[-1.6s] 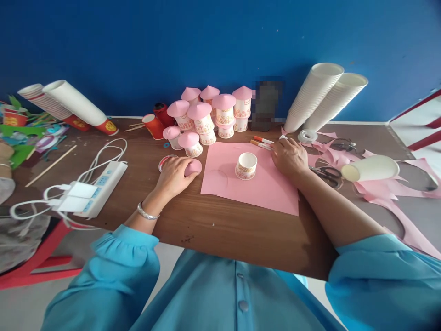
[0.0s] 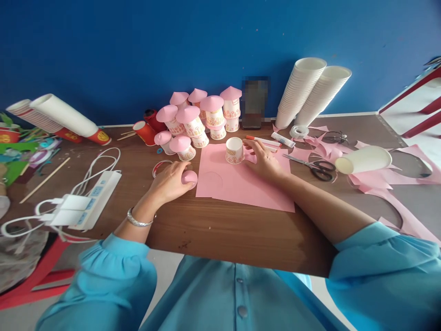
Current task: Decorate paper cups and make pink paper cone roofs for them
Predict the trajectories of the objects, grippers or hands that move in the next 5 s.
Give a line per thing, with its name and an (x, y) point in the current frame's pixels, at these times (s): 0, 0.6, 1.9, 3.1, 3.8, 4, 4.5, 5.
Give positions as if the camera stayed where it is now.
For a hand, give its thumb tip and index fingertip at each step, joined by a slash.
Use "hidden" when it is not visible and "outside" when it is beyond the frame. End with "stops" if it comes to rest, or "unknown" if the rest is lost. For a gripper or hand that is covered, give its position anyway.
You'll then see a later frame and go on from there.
short decorated paper cup: (234, 151) (234, 151) (234, 151) (241, 155) stops
pink paper cone: (189, 177) (189, 184) (237, 173) (237, 179) stops
glue tube with blue label: (283, 140) (283, 140) (283, 140) (283, 138) (243, 149) (246, 156) (237, 146) (236, 144)
small clear glue cap: hidden hidden hidden hidden (257, 148) (259, 157) (252, 146) (253, 144)
left hand: (191, 181)/(191, 166) (189, 190)/(191, 175) (235, 165)/(229, 171) (246, 161)/(242, 148) (243, 155)/(244, 145) (242, 162)/(240, 156) (232, 150)/(233, 145) (233, 149)/(233, 145)
right hand: (243, 160)/(241, 142) (242, 161)/(241, 142) (261, 164)/(257, 159) (288, 144)/(287, 139) (253, 151)/(249, 147) (249, 159)/(243, 157) (352, 176)/(330, 161) (355, 157)/(349, 144)

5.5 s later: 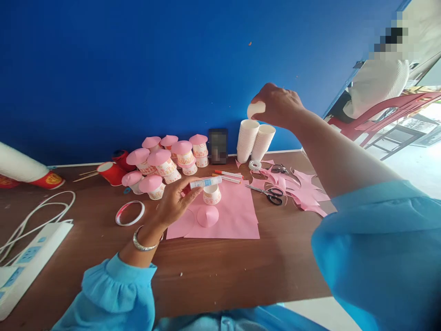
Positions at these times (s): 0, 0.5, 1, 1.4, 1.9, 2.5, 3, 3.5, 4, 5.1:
glue tube with blue label: (205, 182) (200, 181) (199, 182) (197, 181) (201, 186) (209, 208) (205, 199) (172, 185) (205, 202) (219, 209)
plain white paper cup: (257, 110) (249, 132) (248, 127) stops
small clear glue cap: (220, 180) (213, 178) (211, 180) (209, 178) (212, 184) (217, 191) (221, 198) hidden hidden (231, 191)
left hand: (202, 187)/(203, 181) (197, 186)/(198, 182) (198, 185)/(199, 181) (196, 185)/(196, 181) (202, 189)/(203, 185) (208, 208)/(194, 216) (198, 198)/(193, 207) (167, 186)/(173, 193) (205, 208)/(206, 205) (215, 223)/(210, 212)
right hand: (249, 114)/(258, 104) (229, 125)/(239, 117) (231, 149)/(218, 147) (230, 148)/(221, 150) (213, 187)/(209, 167) (212, 216)/(214, 209) (216, 203)/(215, 202) (242, 190)/(238, 185) (227, 202)/(223, 188) (215, 211)/(223, 210)

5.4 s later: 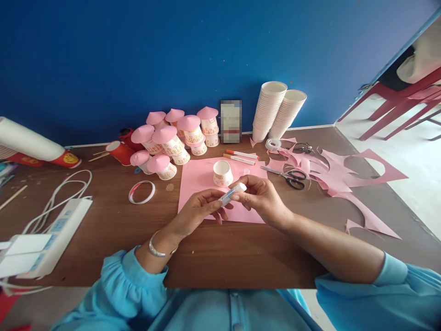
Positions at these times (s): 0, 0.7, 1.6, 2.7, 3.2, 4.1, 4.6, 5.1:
short decorated paper cup: (222, 173) (222, 173) (223, 179) (228, 185) (226, 184) (224, 182) stops
glue tube with blue label: (232, 193) (227, 186) (249, 166) (249, 171) (244, 180) (247, 176) stops
left hand: (226, 202)/(229, 198) (226, 202)/(222, 200) (227, 187)/(225, 171) (231, 192)/(229, 177) (232, 191)/(226, 176) (232, 186)/(225, 174) (230, 185)/(223, 173) (229, 183)/(221, 169)
right hand: (228, 196)/(236, 194) (236, 194)/(223, 195) (247, 168)/(253, 165) (241, 173)/(244, 169) (237, 181)/(238, 176) (239, 177)/(245, 174) (238, 178)/(245, 176) (239, 178)/(247, 178)

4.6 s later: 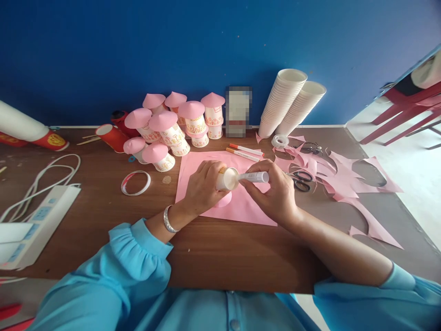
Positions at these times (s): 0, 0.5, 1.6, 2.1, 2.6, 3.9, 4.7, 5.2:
short decorated paper cup: (228, 179) (226, 178) (224, 171) (227, 180) (224, 175) (228, 178) (230, 179) (222, 174)
glue tube with blue label: (254, 177) (256, 176) (258, 172) (257, 174) (250, 184) (247, 186) (244, 190) (250, 179)
left hand: (233, 182)/(227, 169) (231, 181)/(225, 165) (224, 179)/(224, 158) (229, 180)/(227, 168) (230, 178)/(225, 165) (232, 181)/(229, 170) (231, 181)/(230, 173) (226, 179)/(221, 166)
right hand: (243, 177)/(252, 175) (245, 176)/(255, 177) (245, 174)/(256, 172) (245, 174)/(255, 173) (240, 181)/(250, 180) (236, 188)/(243, 184) (234, 193)/(239, 188) (243, 181)/(243, 179)

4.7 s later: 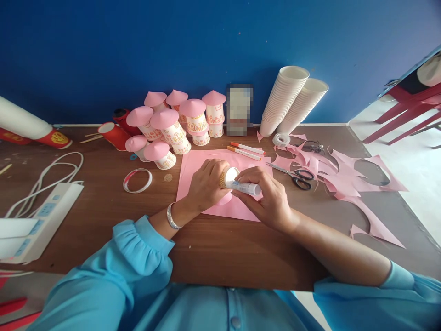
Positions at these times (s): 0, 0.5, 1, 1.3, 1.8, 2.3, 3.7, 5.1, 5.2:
short decorated paper cup: (230, 177) (222, 171) (222, 171) (223, 169) (224, 171) (222, 170) (225, 173) stops
glue tube with blue label: (245, 188) (250, 177) (250, 180) (252, 181) (254, 180) (247, 187) (244, 196) stops
left hand: (232, 179)/(230, 171) (226, 177)/(221, 164) (229, 178)/(222, 162) (228, 176)/(222, 159) (228, 175)/(224, 159) (226, 173)/(223, 162) (222, 176)/(224, 164) (224, 179)/(224, 164) (227, 180)/(226, 168)
right hand: (234, 190)/(239, 185) (244, 178)/(243, 177) (243, 181)/(244, 177) (239, 181)/(250, 179) (241, 181)/(250, 178) (236, 187)/(244, 183) (233, 197)/(236, 191) stops

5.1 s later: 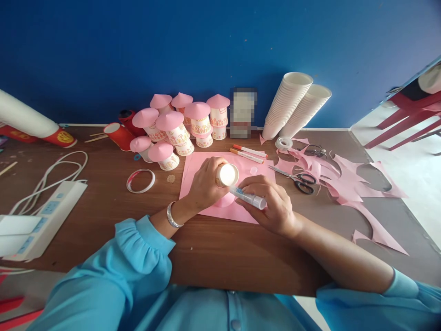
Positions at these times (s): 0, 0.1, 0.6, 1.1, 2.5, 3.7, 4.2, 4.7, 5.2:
short decorated paper cup: (227, 175) (230, 177) (232, 180) (227, 177) (216, 163) (217, 169) stops
glue tube with blue label: (249, 198) (248, 198) (248, 190) (254, 181) (256, 172) (237, 215) (233, 208) (233, 203) (235, 205)
left hand: (227, 181)/(227, 166) (230, 182)/(229, 170) (233, 186)/(238, 178) (229, 178)/(227, 167) (228, 171)/(215, 155) (246, 225)/(238, 217) (244, 217)/(238, 207) (237, 207)/(235, 200) (244, 214)/(239, 204)
right hand: (238, 198)/(241, 192) (239, 199)/(239, 195) (240, 192)/(242, 187) (244, 183)/(251, 181) (253, 172)/(255, 170) (249, 234)/(245, 216) (243, 224)/(246, 206) (242, 214)/(244, 205) (242, 213)/(241, 201)

